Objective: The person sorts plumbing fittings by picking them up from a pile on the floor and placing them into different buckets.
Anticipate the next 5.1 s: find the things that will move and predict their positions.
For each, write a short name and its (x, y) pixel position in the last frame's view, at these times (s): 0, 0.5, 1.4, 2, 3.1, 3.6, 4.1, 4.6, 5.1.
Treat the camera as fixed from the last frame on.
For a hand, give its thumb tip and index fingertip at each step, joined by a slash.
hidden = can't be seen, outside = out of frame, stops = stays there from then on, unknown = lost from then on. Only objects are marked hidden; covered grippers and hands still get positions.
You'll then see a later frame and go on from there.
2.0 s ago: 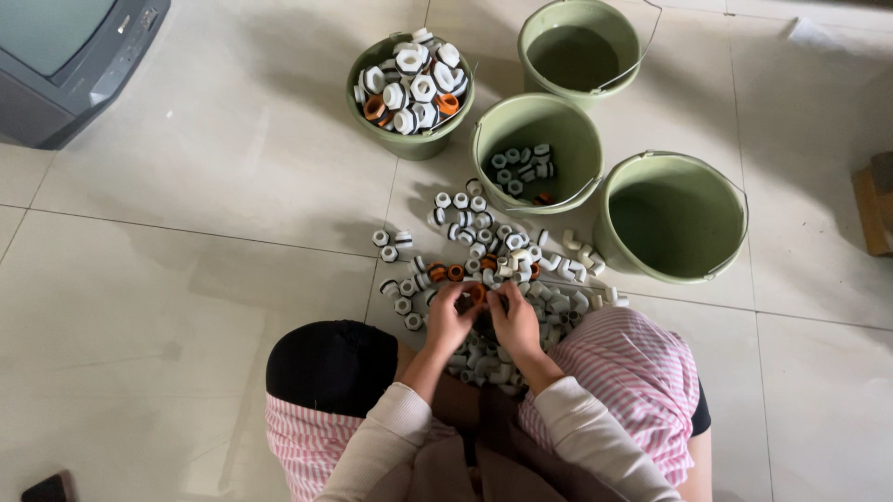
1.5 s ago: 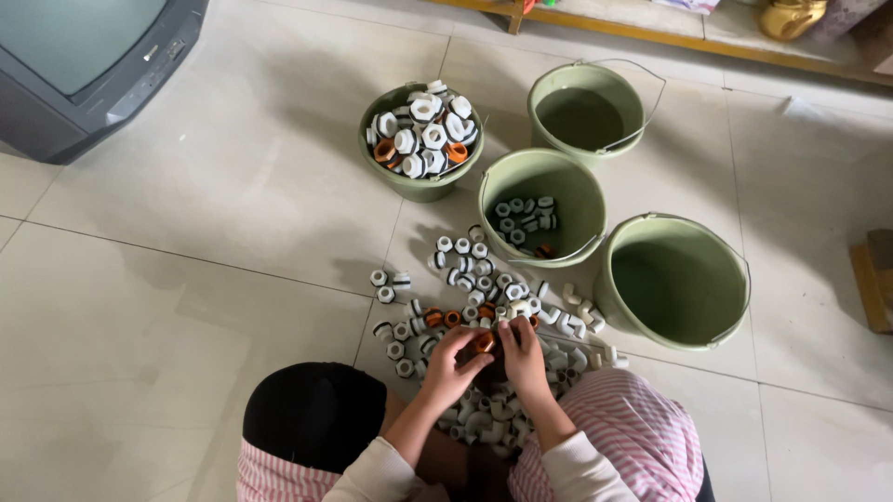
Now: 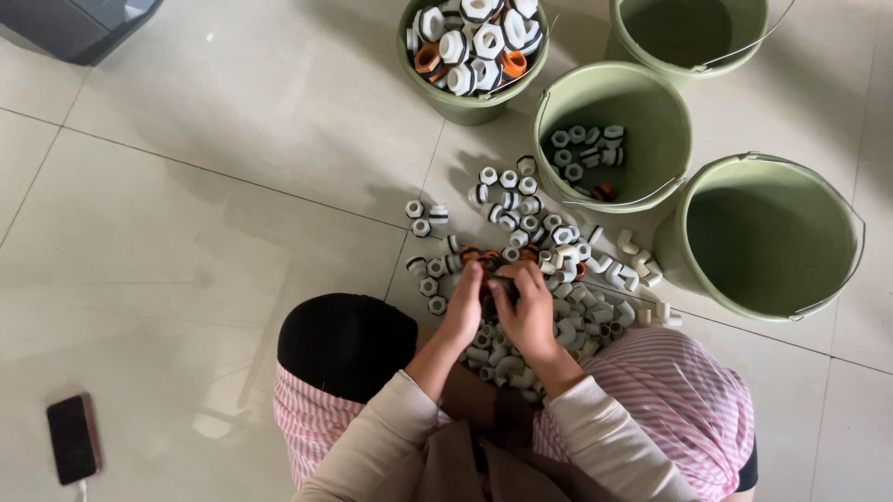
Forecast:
orange threaded fitting with black washer: (487, 283) (481, 283) (487, 287) (491, 275) (495, 286) (484, 280) (484, 278) (499, 276) (508, 304)
left hand: (485, 260)/(482, 252) (464, 265)/(477, 248) (477, 270)/(489, 269) (481, 272)/(494, 260) (473, 273)/(473, 264) (464, 264)/(491, 281) (469, 261)/(469, 253) (487, 270)/(484, 261) (504, 285)/(522, 281)
right hand: (495, 278)/(499, 273) (491, 274)/(491, 273) (493, 285)/(492, 281) (500, 275)/(502, 269) (513, 270)/(516, 266) (490, 285)/(500, 280) (489, 289)/(502, 275) (517, 267)/(520, 279) (522, 260)/(519, 272)

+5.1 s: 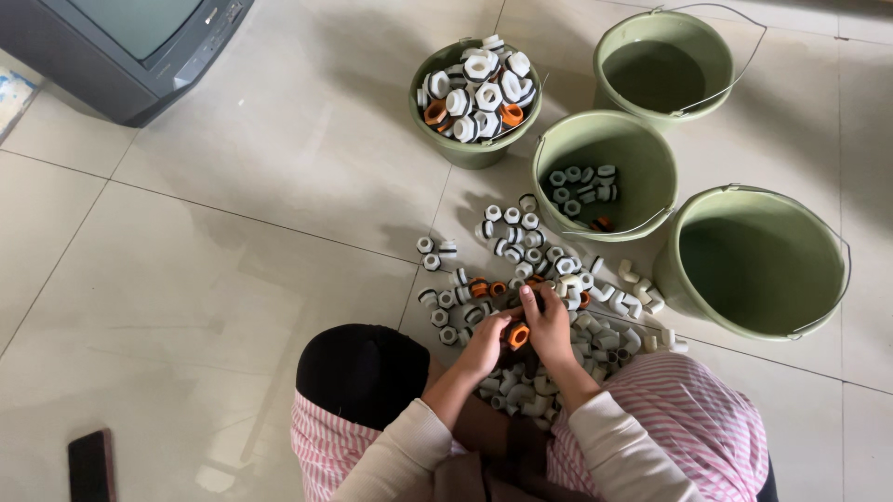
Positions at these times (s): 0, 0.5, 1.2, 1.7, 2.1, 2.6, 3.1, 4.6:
orange threaded fitting with black washer: (518, 335) (496, 313) (541, 254) (591, 208) stops
orange threaded fitting with black washer: (498, 289) (498, 289) (498, 289) (498, 289) (500, 295) (504, 305) (491, 310) (507, 292)
dark grey-brown cloth: (526, 328) (505, 320) (532, 300) (587, 274) (575, 297) (556, 328) (515, 325) (508, 346)
left hand: (513, 312)/(530, 309) (487, 302)/(484, 296) (489, 291)/(489, 267) (516, 319)/(524, 291) (497, 306)/(513, 284) (504, 294)/(510, 289) (477, 289)/(498, 299) (502, 290)/(512, 263)
right hand: (529, 288)/(527, 301) (503, 306)/(493, 286) (562, 253)/(542, 262) (614, 250)/(597, 245) (599, 269)/(585, 266) (586, 300)/(563, 298) (506, 327)/(512, 311) (533, 302)/(519, 318)

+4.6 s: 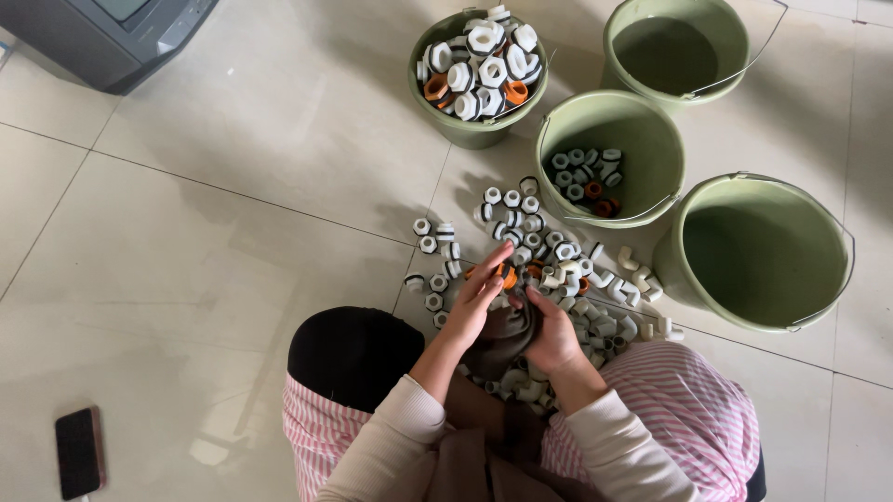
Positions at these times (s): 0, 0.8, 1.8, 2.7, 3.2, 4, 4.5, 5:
orange threaded fitting with black washer: (507, 276) (509, 270) hidden (510, 286) (516, 278) (509, 284) (506, 299) (503, 314)
dark grey-brown cloth: (505, 330) (514, 315) (515, 291) (518, 288) (520, 293) (516, 287) (508, 292) (514, 301)
left hand: (502, 274)/(513, 246) (508, 278)/(501, 246) (498, 281)/(511, 254) (521, 292)/(509, 275) (519, 285)/(514, 265) (499, 280)/(507, 264) (491, 272)/(504, 256) (496, 283)/(515, 262)
right hand: (533, 286)/(518, 303) (535, 280)/(525, 277) (509, 292)/(533, 272) (521, 282)/(535, 269) (542, 276)/(534, 271) (522, 285)/(519, 274) (505, 293)/(513, 276) (508, 298)/(520, 296)

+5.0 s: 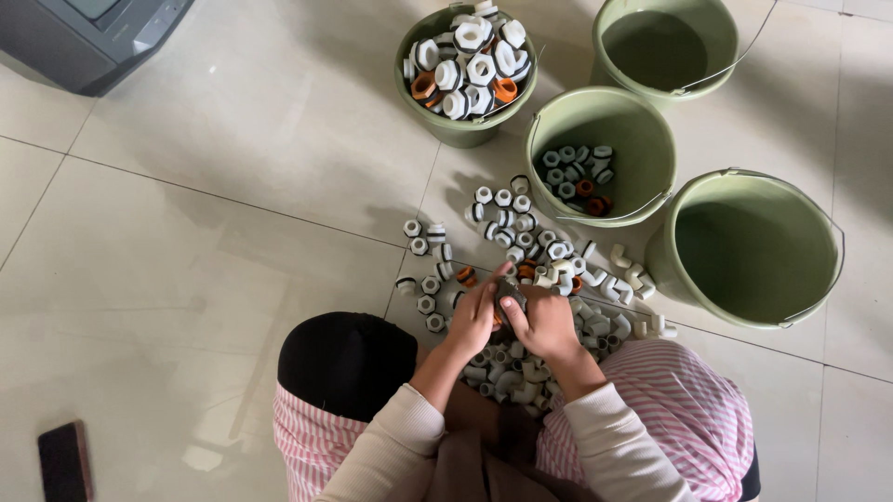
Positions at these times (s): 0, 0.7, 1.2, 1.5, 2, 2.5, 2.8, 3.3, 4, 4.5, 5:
orange threaded fitting with black washer: (497, 318) (498, 288) (485, 291) (486, 292) (487, 294) (493, 303) (492, 302) (489, 300) (485, 296) (489, 290) (499, 299)
dark grey-brown cloth: (508, 304) (508, 301) (511, 306) (504, 307) (505, 307) (506, 317) (505, 326) (502, 326) (510, 314) (509, 313) (515, 323)
left hand: (489, 287)/(508, 265) (485, 279)/(494, 271) (468, 269)/(494, 283) (477, 279)/(500, 281) (472, 282)/(476, 271) (480, 287)/(477, 275) (483, 292)/(503, 302) (481, 290)/(499, 300) (473, 276)/(478, 270) (481, 269)/(477, 265) (485, 283)/(497, 294)
right hand: (502, 302)/(513, 299) (507, 284)/(515, 283) (517, 294)/(517, 267) (495, 301)/(502, 287) (505, 285)/(509, 288) (504, 285)/(514, 283) (500, 294)/(513, 290) (498, 296)/(509, 292) (512, 289)/(510, 285) (511, 296)/(494, 286) (511, 300)/(522, 308)

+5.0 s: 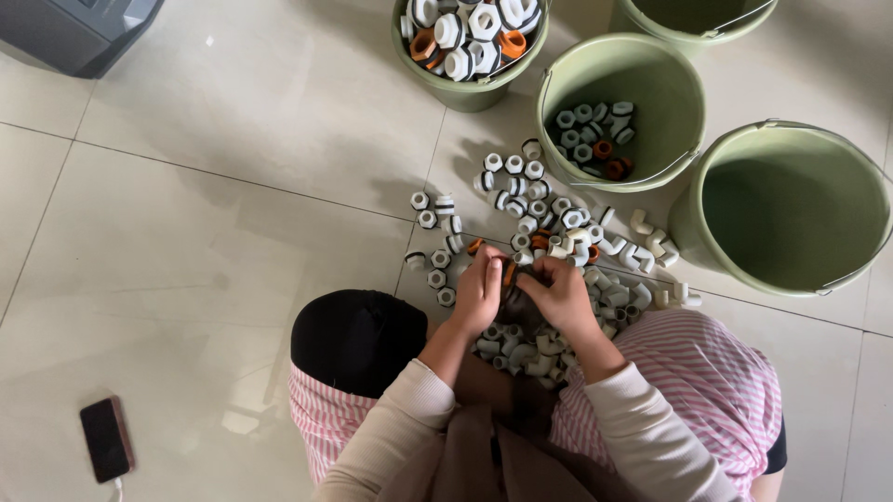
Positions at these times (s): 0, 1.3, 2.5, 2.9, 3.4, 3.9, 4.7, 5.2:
orange threaded fitting with black washer: (508, 273) (512, 257) (505, 252) (487, 241) (527, 274) (530, 275) (506, 244) (522, 257)
dark grey-brown cloth: (525, 297) (528, 285) (515, 314) (535, 264) (555, 267) (559, 267) (548, 282) (554, 275)
left hand: (492, 257)/(505, 267) (505, 254)/(510, 238) (503, 261)/(507, 238) (493, 253)/(488, 229) (545, 298)/(534, 256) (542, 288)/(534, 253) (504, 254)/(505, 223) (519, 267)/(523, 236)
right hand: (520, 274)/(532, 281) (521, 269)/(531, 262) (520, 256)/(512, 273) (521, 265)/(531, 252) (549, 247)/(553, 255) (553, 253)/(562, 250) (533, 264)/(544, 261) (542, 257)/(550, 239)

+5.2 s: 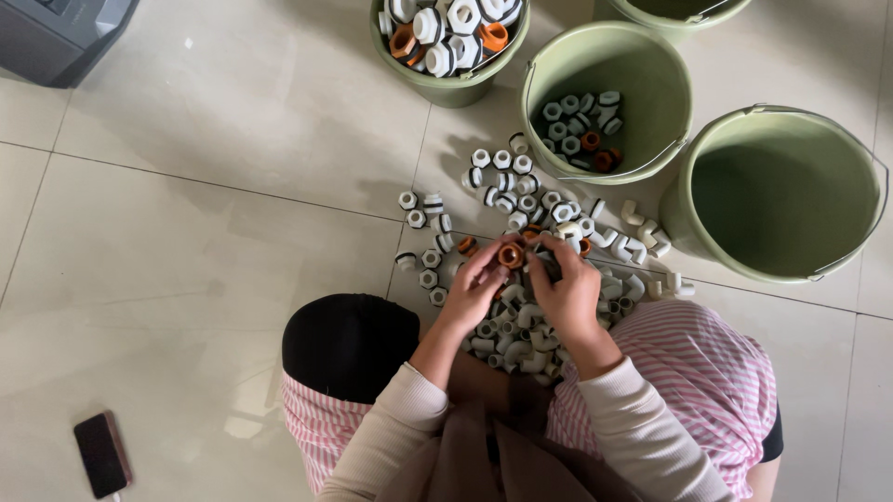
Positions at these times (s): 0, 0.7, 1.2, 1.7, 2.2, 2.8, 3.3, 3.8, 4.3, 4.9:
dark grey-brown cloth: (543, 272) (540, 276) (524, 274) (528, 274) (531, 279) (531, 280) (539, 275) stops
right hand: (530, 254)/(537, 236) (551, 245)/(546, 237) (528, 259)/(528, 240) (520, 259)/(532, 255) (530, 252)/(534, 258) (526, 258)/(534, 261) (530, 259)/(539, 255) (529, 258)/(537, 244) stops

